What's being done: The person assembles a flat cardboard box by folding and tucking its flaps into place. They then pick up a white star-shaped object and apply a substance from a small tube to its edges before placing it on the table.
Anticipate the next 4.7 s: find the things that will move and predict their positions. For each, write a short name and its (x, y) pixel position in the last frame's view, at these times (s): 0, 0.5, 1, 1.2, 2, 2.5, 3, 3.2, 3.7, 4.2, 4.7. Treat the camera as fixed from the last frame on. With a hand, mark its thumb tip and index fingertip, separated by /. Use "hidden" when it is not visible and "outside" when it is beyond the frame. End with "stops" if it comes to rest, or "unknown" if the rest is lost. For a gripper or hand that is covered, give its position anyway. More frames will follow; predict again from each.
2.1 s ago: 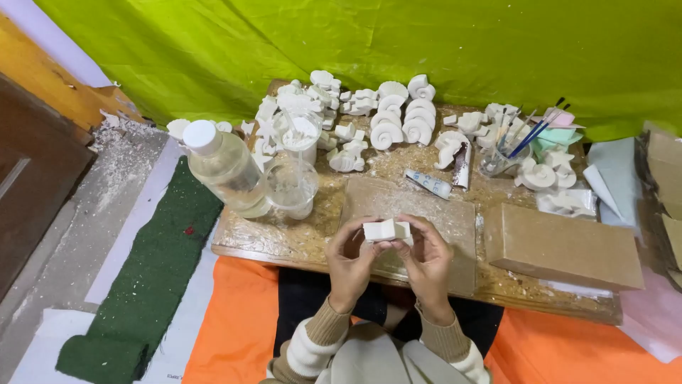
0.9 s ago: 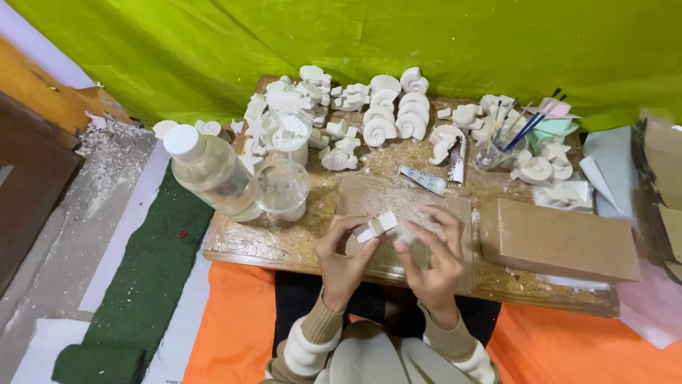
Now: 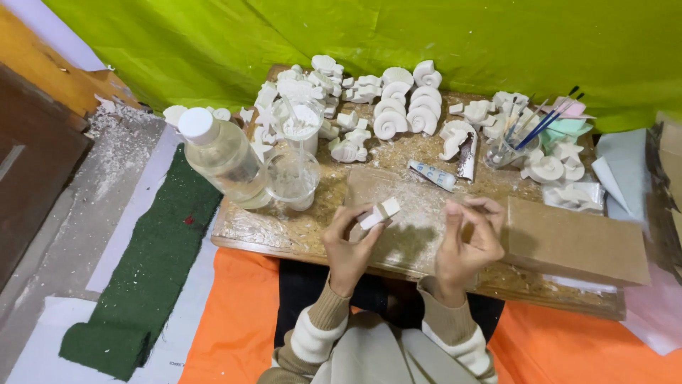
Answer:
white plaster star: (379, 213) (380, 212) (383, 214) (393, 219) (395, 221) (440, 256) (579, 251) (594, 224) (539, 228) stops
unfolded brown cardboard box: (672, 197) (672, 197) (672, 197) (672, 197) (672, 197) (672, 197) (672, 197) (672, 197) (672, 197) outside outside
left hand: (383, 225)/(371, 208) (386, 221)/(374, 199) (395, 223)/(376, 212) (398, 226)/(385, 221) (403, 227)/(387, 202) (441, 255)/(440, 246) (558, 235)/(561, 233) (567, 203)/(571, 202) (520, 206)/(525, 190) outside/(644, 222) (674, 213)/(661, 222)
right hand: (452, 200)/(450, 201) (450, 201)/(451, 212) (430, 206)/(421, 191) (393, 213)/(398, 208) (408, 229)/(412, 214) (452, 252)/(446, 246) (603, 255)/(599, 246) (618, 228)/(619, 223) (650, 247)/(659, 246) outside outside

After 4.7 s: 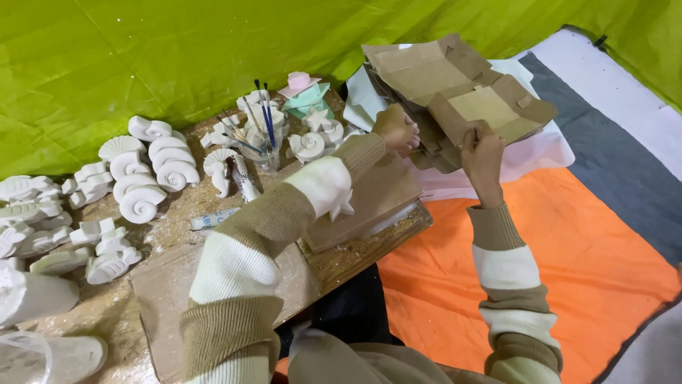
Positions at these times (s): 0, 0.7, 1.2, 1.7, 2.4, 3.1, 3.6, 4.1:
unfolded brown cardboard box: (458, 91) (452, 108) (354, 174) outside outside outside outside (66, 368)
left hand: (416, 124)/(415, 135) (412, 127)/(397, 96) (333, 179)/(318, 120) (155, 360)/(119, 313) (156, 365)/(133, 332) outside outside (266, 321)/(212, 300)
right hand: (471, 131)/(463, 130) (428, 183)/(423, 171) (521, 187)/(546, 175) (362, 307)/(340, 250) (305, 311)/(290, 279) outside/(260, 383) (228, 251)/(219, 244) (205, 207)/(192, 198)

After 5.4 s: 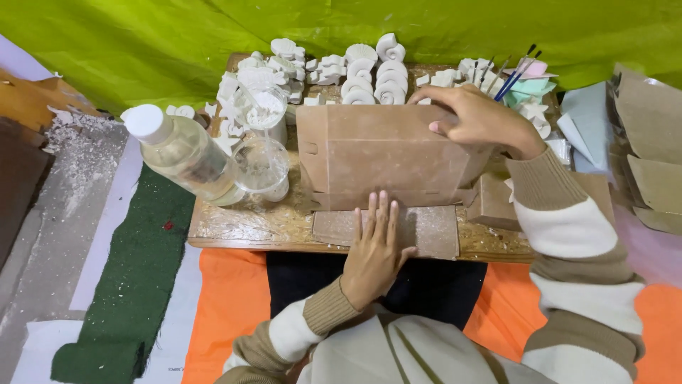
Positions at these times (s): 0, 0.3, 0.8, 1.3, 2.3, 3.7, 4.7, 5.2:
unfolded brown cardboard box: (392, 158) (388, 183) (383, 188) (392, 187) (384, 189) (382, 197) (391, 216) (390, 219)
left hand: (417, 248)/(394, 203) (400, 264)/(396, 222) (422, 263)/(420, 223) (429, 258)/(417, 222) (434, 262)/(425, 221) (363, 252)/(369, 247) (362, 279)/(363, 258) (368, 286)/(358, 274)
right hand: (434, 126)/(415, 106) (429, 161)/(408, 137) (416, 166)/(402, 148) (463, 173)/(453, 150) (546, 233)/(571, 195) (432, 251)/(421, 243) (395, 161)/(381, 145) (397, 159)/(382, 147)

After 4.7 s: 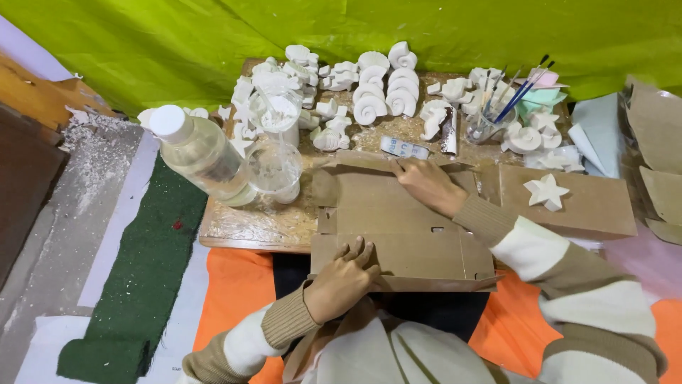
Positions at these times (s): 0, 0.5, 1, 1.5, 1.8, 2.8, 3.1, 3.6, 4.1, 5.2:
unfolded brown cardboard box: (403, 224) (402, 226) (418, 185) (391, 166) (391, 159) (374, 159) stops
left hand: (374, 285)/(375, 264) (380, 292)/(370, 280) (392, 266)/(393, 272) (414, 209)/(435, 184) (426, 191)/(429, 164) (392, 236)/(393, 230) (394, 233)/(397, 228) (407, 237)/(402, 232) (405, 233)/(411, 226) (410, 229)/(409, 236)
right hand: (407, 169)/(393, 154) (410, 168)/(395, 156) (484, 94)/(456, 79) (395, 96)/(379, 100) (374, 105)/(360, 111) (436, 223)/(430, 221) (416, 210)/(418, 208) (422, 215)/(415, 218) (424, 216)/(417, 220) (419, 221)/(416, 222)

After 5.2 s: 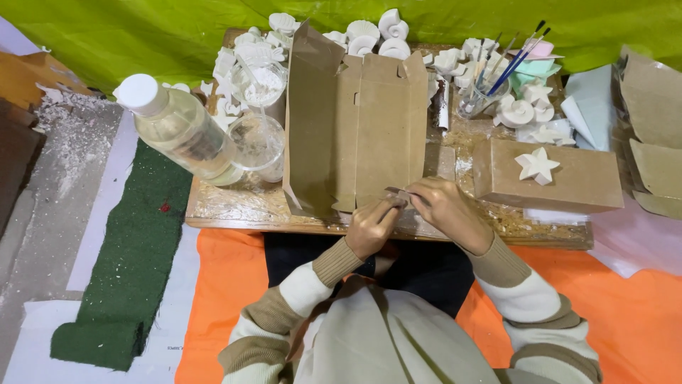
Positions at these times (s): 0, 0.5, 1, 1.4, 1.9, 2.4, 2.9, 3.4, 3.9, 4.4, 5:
right hand: (410, 196)/(407, 197) (415, 194)/(409, 195) (422, 201)/(411, 201) (423, 199)/(411, 198) (416, 197)/(410, 197) (417, 201)/(412, 196) (417, 199)/(414, 193) (419, 195)/(416, 191) (416, 210)/(409, 191) (417, 206)/(407, 187) (416, 203)/(408, 190)

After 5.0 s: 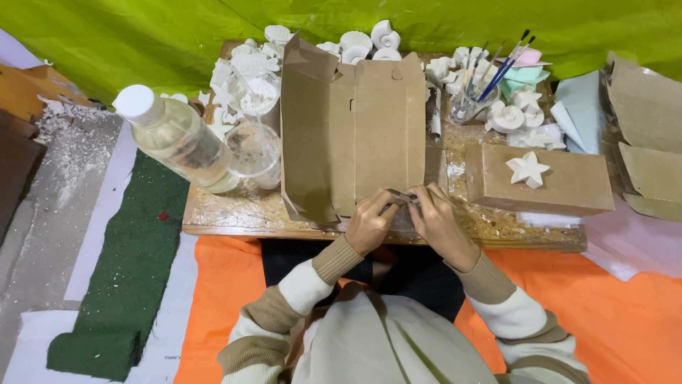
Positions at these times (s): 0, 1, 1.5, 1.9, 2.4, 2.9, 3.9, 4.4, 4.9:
unfolded brown cardboard box: (355, 135) (352, 134) (359, 134) (359, 133) (359, 129) (357, 129) (327, 101) (367, 96) (383, 132)
left hand: (402, 199)/(398, 208) (401, 199)/(398, 208) (398, 201)/(400, 199) (402, 194)/(407, 198) (335, 214)/(344, 203) (306, 216)/(292, 187) (359, 236)/(347, 213) (380, 205)/(355, 167) (373, 216)/(312, 154)
right hand: (412, 207)/(404, 194) (416, 202)/(403, 194) (421, 200)/(409, 195) (426, 198)/(414, 199) (416, 201)/(411, 201) (433, 204)/(420, 191) outside outside (363, 61)/(345, 62)

